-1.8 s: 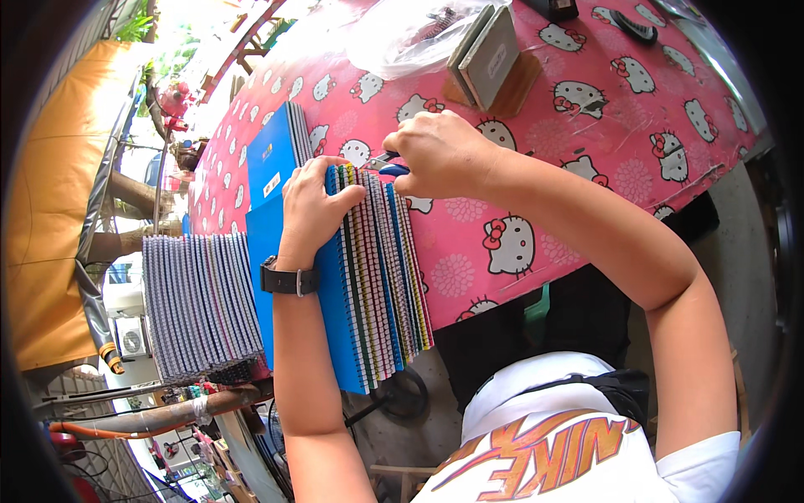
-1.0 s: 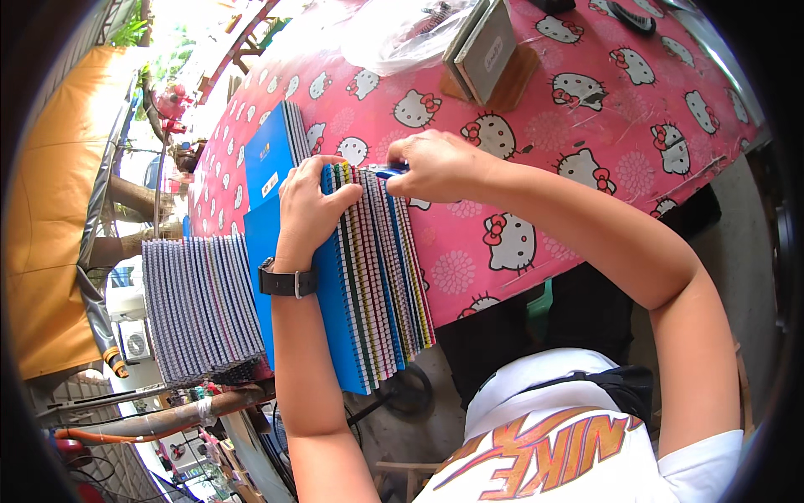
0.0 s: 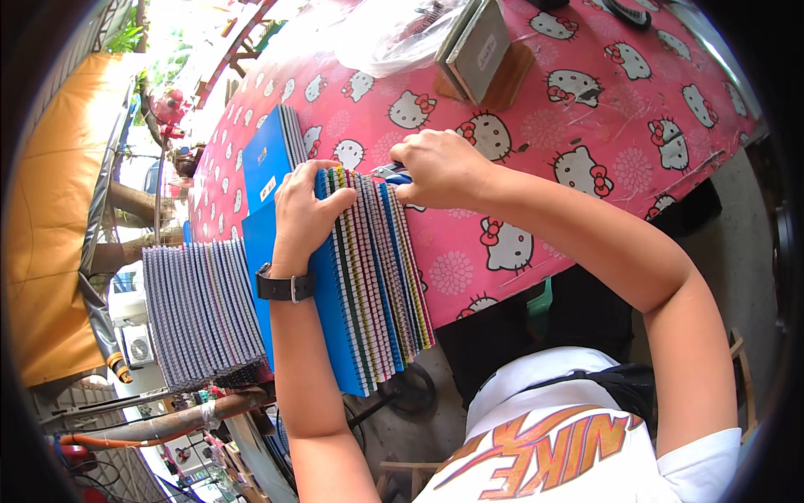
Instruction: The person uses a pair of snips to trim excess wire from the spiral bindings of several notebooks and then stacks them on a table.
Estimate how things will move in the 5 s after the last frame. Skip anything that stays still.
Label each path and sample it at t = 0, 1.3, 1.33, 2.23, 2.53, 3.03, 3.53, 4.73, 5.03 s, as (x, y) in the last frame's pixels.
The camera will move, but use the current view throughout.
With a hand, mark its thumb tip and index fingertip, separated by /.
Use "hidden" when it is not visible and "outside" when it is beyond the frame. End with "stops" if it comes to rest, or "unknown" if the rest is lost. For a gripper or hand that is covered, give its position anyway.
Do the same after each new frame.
blue-handled snips: (394, 174) (388, 180) (388, 181) (423, 204) (404, 183) (397, 186) (408, 184) (408, 187) (428, 213)
right hand: (397, 191)/(408, 168) (394, 194)/(399, 171) (390, 192)/(397, 179) (390, 192)/(400, 190) (396, 199)/(412, 196) (396, 197)/(409, 191) (409, 199)/(418, 180) (416, 198)/(417, 181) (395, 197)/(400, 208)

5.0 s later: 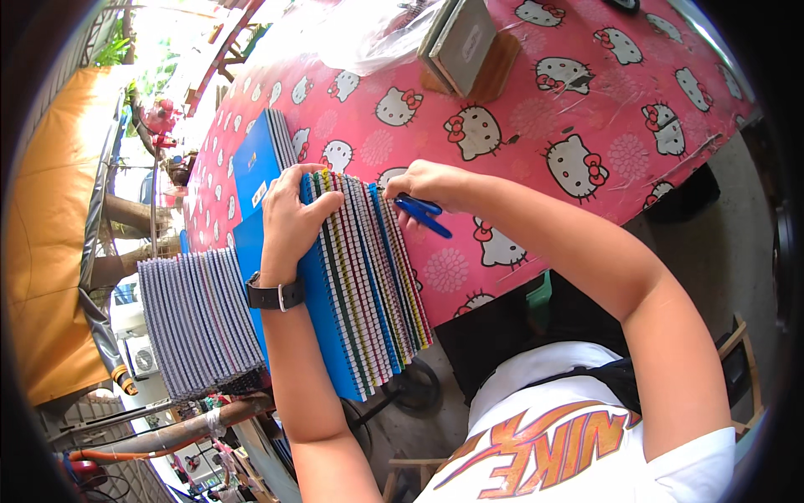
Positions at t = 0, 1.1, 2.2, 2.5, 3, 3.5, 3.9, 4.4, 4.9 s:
blue-handled snips: (418, 211) (416, 208) (441, 162) (414, 215) (412, 188) (421, 206) (441, 156) (435, 185) (428, 213)
right hand: (384, 197)/(390, 208) (389, 194)/(397, 205) (399, 195)/(400, 186) (391, 198)/(398, 206) (412, 190)/(411, 187) (386, 193)/(393, 202) (410, 193)/(404, 190) (397, 199)/(403, 192) (396, 197)/(414, 198)

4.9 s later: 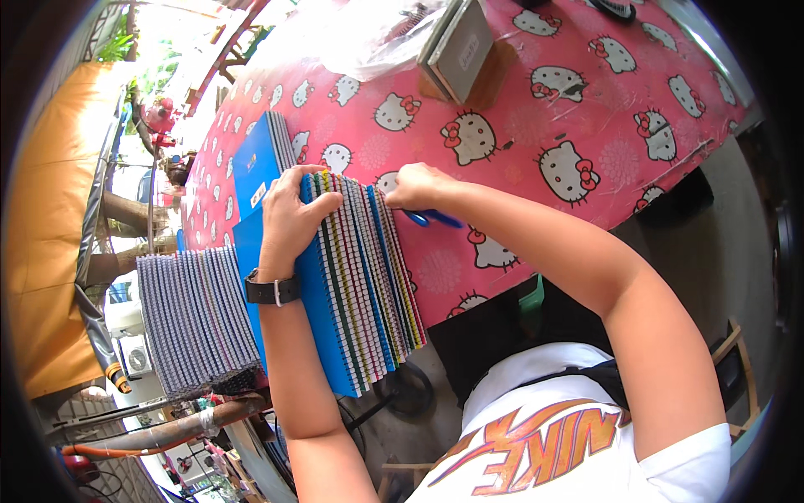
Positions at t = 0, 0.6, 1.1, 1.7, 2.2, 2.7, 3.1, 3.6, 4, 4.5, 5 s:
blue-handled snips: (425, 215) (514, 146) stops
left hand: (335, 195)/(319, 171) (330, 188)/(314, 170) (334, 179)/(316, 164) (355, 180)/(337, 167) (340, 181)/(325, 176) (342, 166)/(325, 173) (342, 162)/(323, 169) (345, 166)/(325, 164) (363, 168)/(337, 161) (342, 175)/(320, 171) (341, 175)/(318, 176)
right hand: (393, 198)/(411, 200) (544, 160)/(543, 133) (589, 134)/(586, 115) (577, 160)/(563, 140) (555, 178)/(540, 171) (534, 160)/(524, 153) (535, 150)/(528, 148) (532, 150)/(525, 150) (546, 151)/(538, 148) (538, 154)/(529, 151) (537, 159)/(530, 157)

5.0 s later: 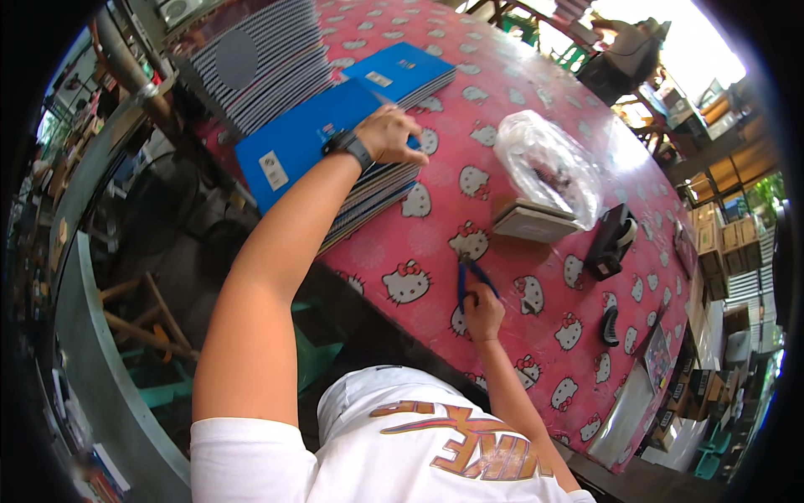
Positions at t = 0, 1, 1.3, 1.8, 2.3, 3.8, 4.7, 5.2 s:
bunch of blue spiral notebooks: (320, 145) (331, 162) (325, 159) (317, 145) (295, 82) (300, 77) (307, 83) (321, 111)
bunch of blue spiral notebooks: (373, 205) (360, 209) (355, 208) (305, 199) stops
bunch of blue spiral notebooks: (376, 215) (366, 220) (360, 220) (402, 186) hidden hidden hidden hidden
left hand: (424, 162)/(417, 141) (311, 122)/(302, 124) (306, 121)/(301, 133) (278, 122)/(287, 125) (201, 163)/(201, 102) (261, 109)/(246, 61) (282, 178)/(279, 164) (273, 138)/(254, 100)
right hand: (473, 295)/(473, 290) (368, 225)/(380, 209) (366, 209)/(375, 204) (351, 174)/(357, 189) (364, 118)/(388, 91) (376, 106)/(391, 43) (376, 101)/(396, 50) (361, 154)/(400, 94)

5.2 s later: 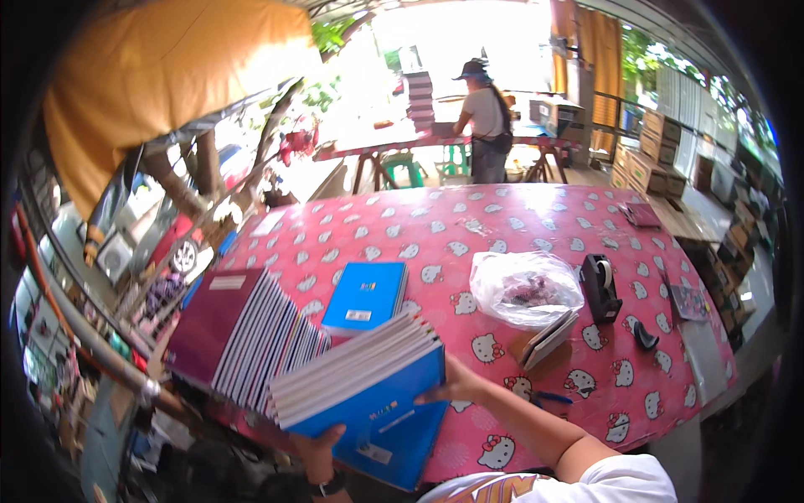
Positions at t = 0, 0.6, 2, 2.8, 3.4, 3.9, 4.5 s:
bunch of blue spiral notebooks: (367, 390) (406, 296) (376, 286) stops
bunch of blue spiral notebooks: (396, 450) (396, 450) (395, 404) (407, 410) (401, 403) (391, 383) (384, 419)
left hand: (340, 427)/(290, 396) (353, 300)/(356, 298) (367, 402)/(355, 396) (349, 402)/(343, 401) (352, 400)/(344, 397) (352, 428)/(320, 392) (302, 441)/(316, 423)
right hand: (417, 403)/(413, 341) (476, 311)/(470, 287) (469, 417)/(461, 416) (426, 431)/(438, 419) (417, 427)/(422, 415) (430, 400)/(420, 385) (452, 420)/(444, 397)

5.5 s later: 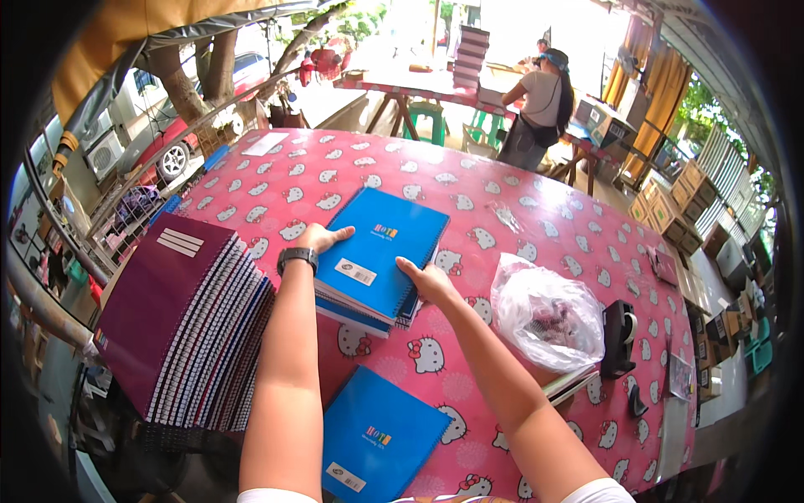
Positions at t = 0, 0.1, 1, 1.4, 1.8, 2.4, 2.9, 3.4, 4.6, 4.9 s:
bunch of blue spiral notebooks: (374, 440) (374, 440) (374, 440) (378, 444) (380, 456) (398, 417) (383, 433) (386, 437) (398, 369) (372, 237)
left hand: (352, 231)/(323, 241) (354, 230)/(324, 243) (344, 242)/(319, 224) (346, 404)/(327, 390) (351, 434)/(331, 398) (357, 432)/(331, 386) (366, 439)/(333, 369) (364, 423)/(345, 369) (360, 379)/(357, 351) (334, 239)/(349, 232)
right hand: (396, 258)/(411, 278) (395, 258)/(413, 281) (430, 290)/(445, 277) (439, 466)/(436, 459) (409, 457)/(414, 446) (438, 431)/(454, 383) (425, 475)/(491, 341) (336, 429)/(311, 350) (498, 379)/(493, 341) (487, 249)/(470, 229)

